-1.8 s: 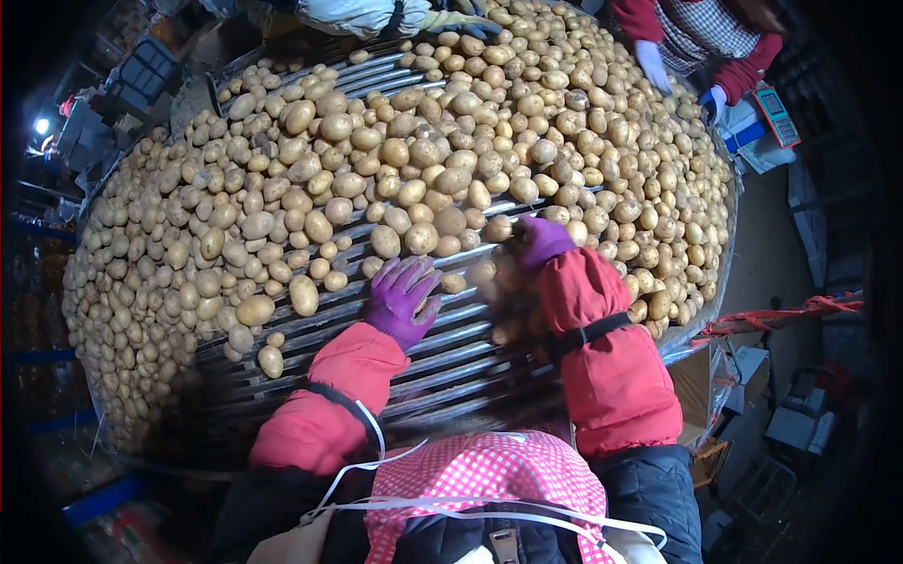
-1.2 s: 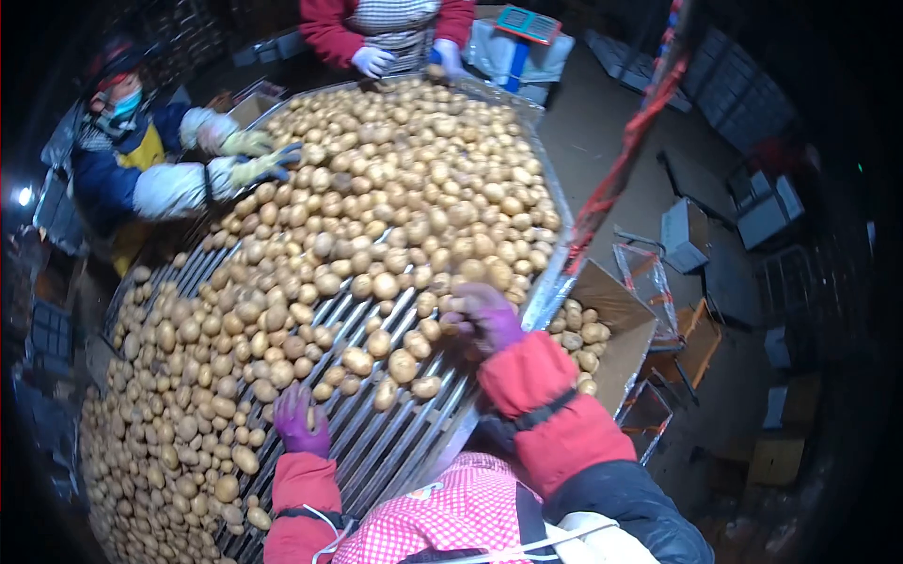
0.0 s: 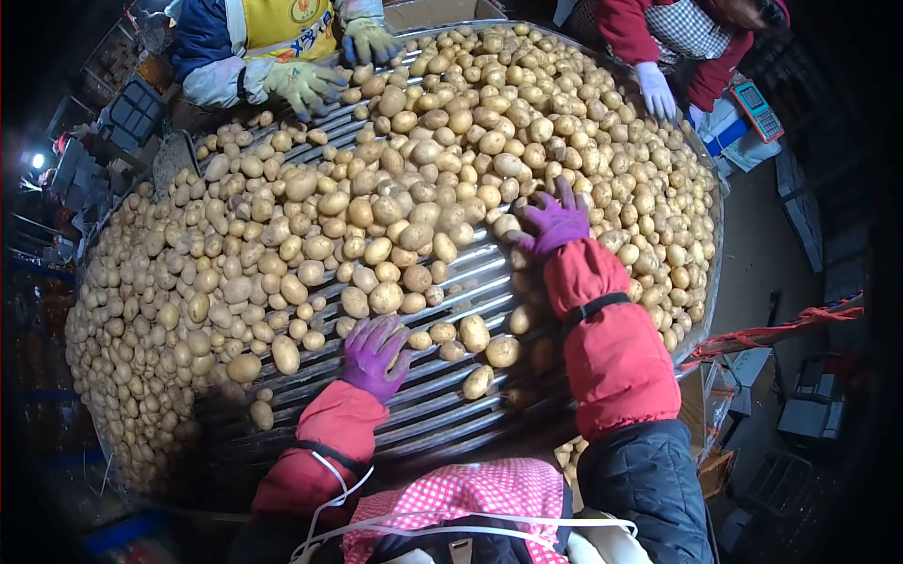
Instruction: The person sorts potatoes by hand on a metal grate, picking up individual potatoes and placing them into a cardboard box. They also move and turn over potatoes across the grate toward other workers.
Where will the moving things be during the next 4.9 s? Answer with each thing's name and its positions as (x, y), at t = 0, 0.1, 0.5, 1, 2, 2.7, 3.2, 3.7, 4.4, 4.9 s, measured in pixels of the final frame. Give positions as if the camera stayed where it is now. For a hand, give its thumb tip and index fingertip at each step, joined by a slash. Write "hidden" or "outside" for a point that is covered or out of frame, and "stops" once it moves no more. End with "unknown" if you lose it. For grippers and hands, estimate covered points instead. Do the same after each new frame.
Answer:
oblong yellow potato: (285, 354) (285, 354) (285, 354) (285, 354) (285, 354) (285, 354) (285, 354) (276, 350) (261, 351) hidden
left hand: (405, 355)/(406, 332) (406, 355)/(405, 333) (405, 355)/(408, 332) (406, 353)/(410, 334) (405, 353)/(404, 331) (394, 360)/(397, 338) (402, 354)/(401, 333) (324, 304)/(305, 282) (339, 364)/(338, 350) (342, 317)/(340, 291)
right hand: (524, 233)/(524, 209) (547, 237)/(539, 221) (551, 294)/(549, 274) (622, 341)/(637, 310) (532, 276)/(535, 261) (374, 213)/(368, 189) (451, 233)/(442, 196) (492, 232)/(490, 212) (375, 247)/(349, 232) (393, 236)/(399, 221)

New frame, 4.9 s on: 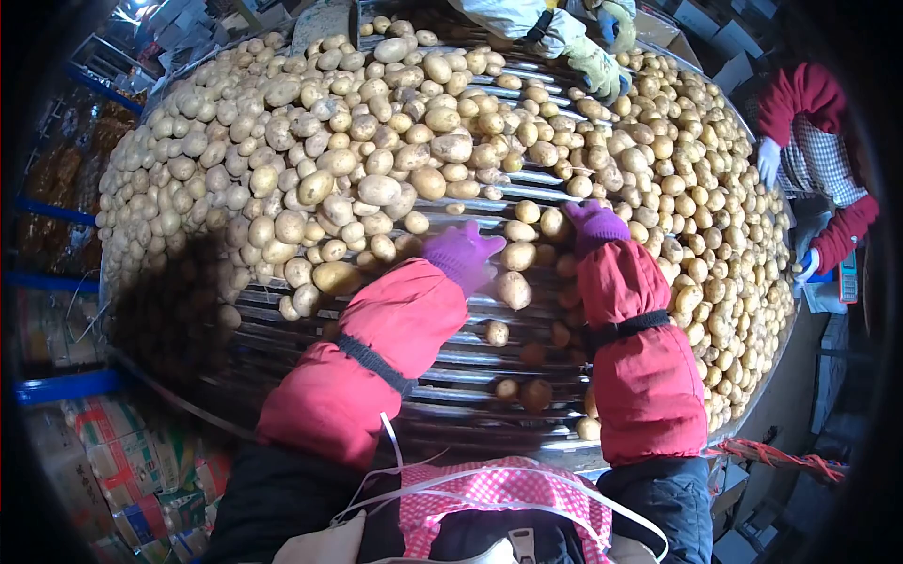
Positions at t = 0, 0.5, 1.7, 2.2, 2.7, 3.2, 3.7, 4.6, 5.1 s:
handful of small potatoes: hidden hidden hidden (636, 293) (638, 416) (613, 446) (598, 480) (623, 543) hidden
small yellow potato: hidden hidden hidden hidden (665, 419) (664, 466) (648, 494) outside hidden
left hand: (490, 276)/(496, 248) (454, 223)/(454, 207) (460, 224)/(478, 195) (491, 216)/(495, 192) (609, 377)/(635, 382) (608, 395)/(632, 394) (636, 458)/(632, 468) (647, 532)/(643, 543) (629, 563)/(649, 559)
right hand: (566, 220)/(574, 208) (572, 221)/(570, 216) (490, 202)/(496, 166) (682, 303)/(658, 267) (675, 434)/(678, 397) (666, 468)/(681, 445) (640, 493)/(642, 468) outside (634, 549)/(645, 532)

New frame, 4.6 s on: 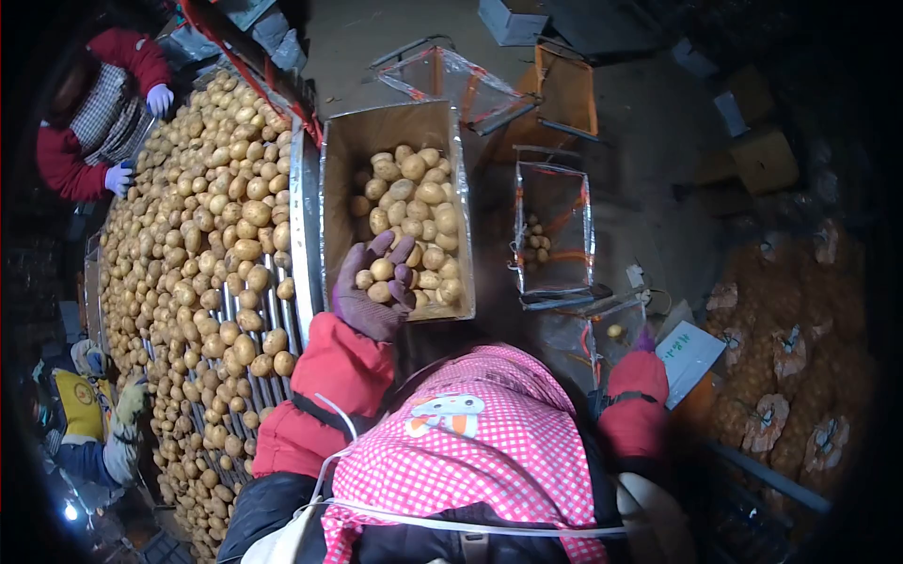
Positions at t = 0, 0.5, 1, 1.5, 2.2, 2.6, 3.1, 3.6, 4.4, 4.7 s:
left hand: (357, 246)/(384, 234) (412, 251)/(400, 214) (276, 384)/(243, 370) (302, 453)/(270, 448) (278, 460)/(252, 455) (276, 462)/(251, 457) (282, 458)/(254, 451) (281, 461)/(253, 455) (247, 454)/(222, 455) (244, 452)/(220, 454)
right hand: (645, 319)/(639, 317) (412, 230)/(378, 232) (461, 57)/(457, 64) (264, 220)/(236, 211) (204, 281)/(196, 274) (194, 385)/(190, 371) (348, 187)/(355, 168) (233, 337)/(218, 327) (246, 242)/(225, 224) (217, 224)/(196, 212)

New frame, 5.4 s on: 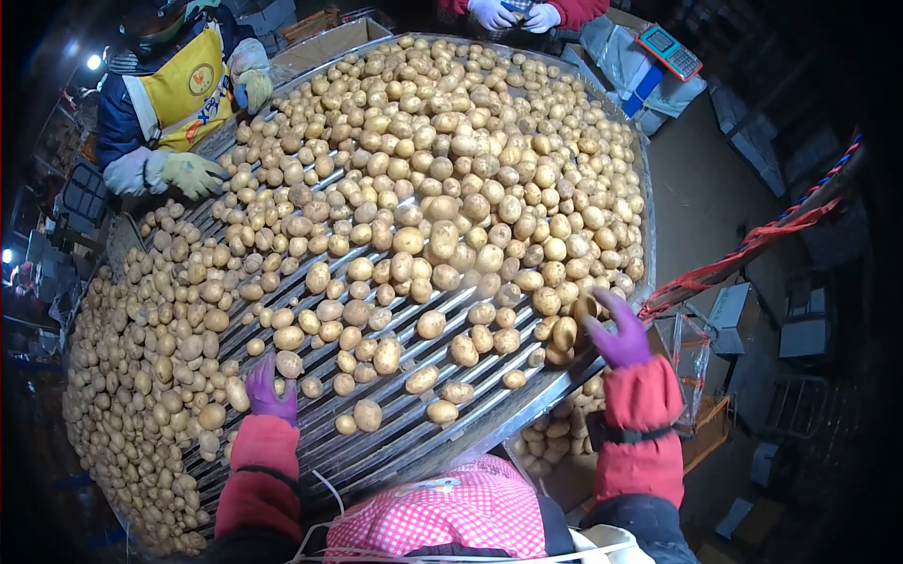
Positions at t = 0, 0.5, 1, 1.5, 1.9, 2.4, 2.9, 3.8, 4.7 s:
right hand: (588, 322)/(598, 291) (523, 232)/(537, 173) (495, 159)/(505, 123) (542, 283)/(553, 230) (569, 226)/(562, 201) (599, 298)/(615, 260) (461, 299)/(454, 259) (378, 278)/(366, 255) (286, 301)/(286, 289)

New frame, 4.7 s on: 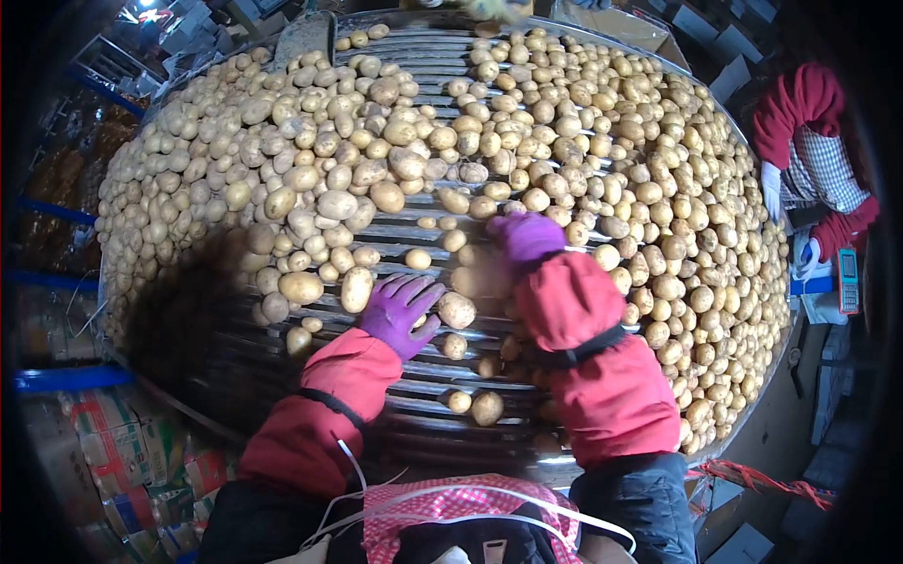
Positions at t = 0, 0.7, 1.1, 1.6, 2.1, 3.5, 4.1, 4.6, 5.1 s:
left hand: (437, 318)/(440, 286) (411, 293)/(418, 270) (433, 235)/(456, 227) (402, 303)/(412, 271) (501, 508)/(545, 487) (249, 380)/(212, 340) (370, 365)/(380, 318) (274, 233)/(264, 193) (441, 369)/(460, 338)
right hand: (517, 260)/(521, 245) (554, 329)/(559, 310) (528, 399)/(535, 386) (456, 333)/(459, 332) (520, 512)/(511, 481) (516, 414)/(526, 392) (469, 359)/(467, 330) (538, 362)/(563, 330) (622, 451)/(622, 421)

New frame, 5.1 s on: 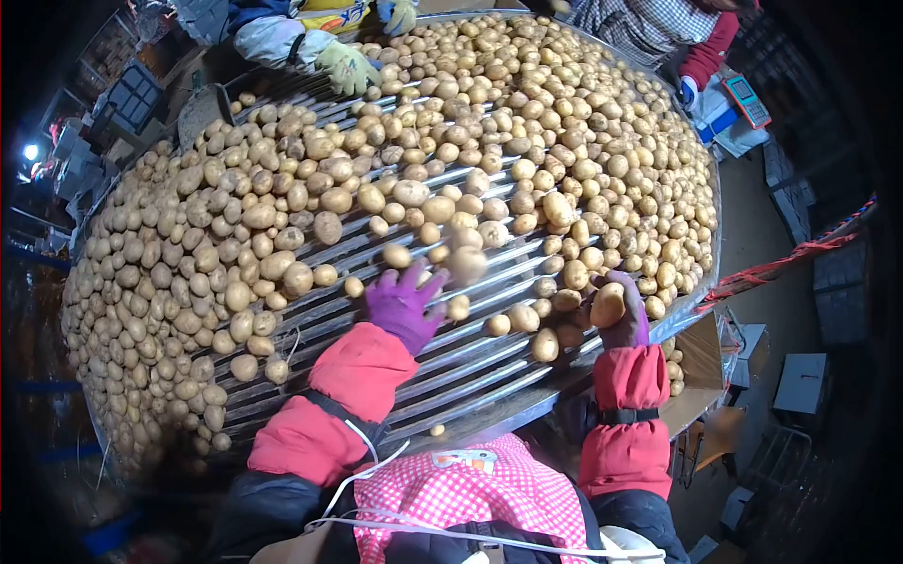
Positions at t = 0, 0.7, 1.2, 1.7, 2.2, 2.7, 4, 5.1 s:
potato with dark blemishes: (559, 209) (609, 285) (656, 486) hidden hidden hidden hidden hidden
large smooth oval potato: (608, 305) (607, 337) (640, 504) hidden hidden hidden hidden hidden
left hand: (441, 311)/(442, 276) (451, 324)/(458, 284) (452, 325)/(465, 287) (462, 352)/(472, 314) (364, 361)/(350, 316) (365, 359)/(351, 314) (402, 290)/(390, 261) (550, 273)/(531, 229)
right hand: (625, 287)/(609, 271) (645, 286)/(608, 273) (671, 499)/(665, 481) (678, 439)/(678, 428) (561, 267)/(572, 251) (528, 361)/(551, 328) (598, 271)/(588, 254) (686, 373)/(688, 365)

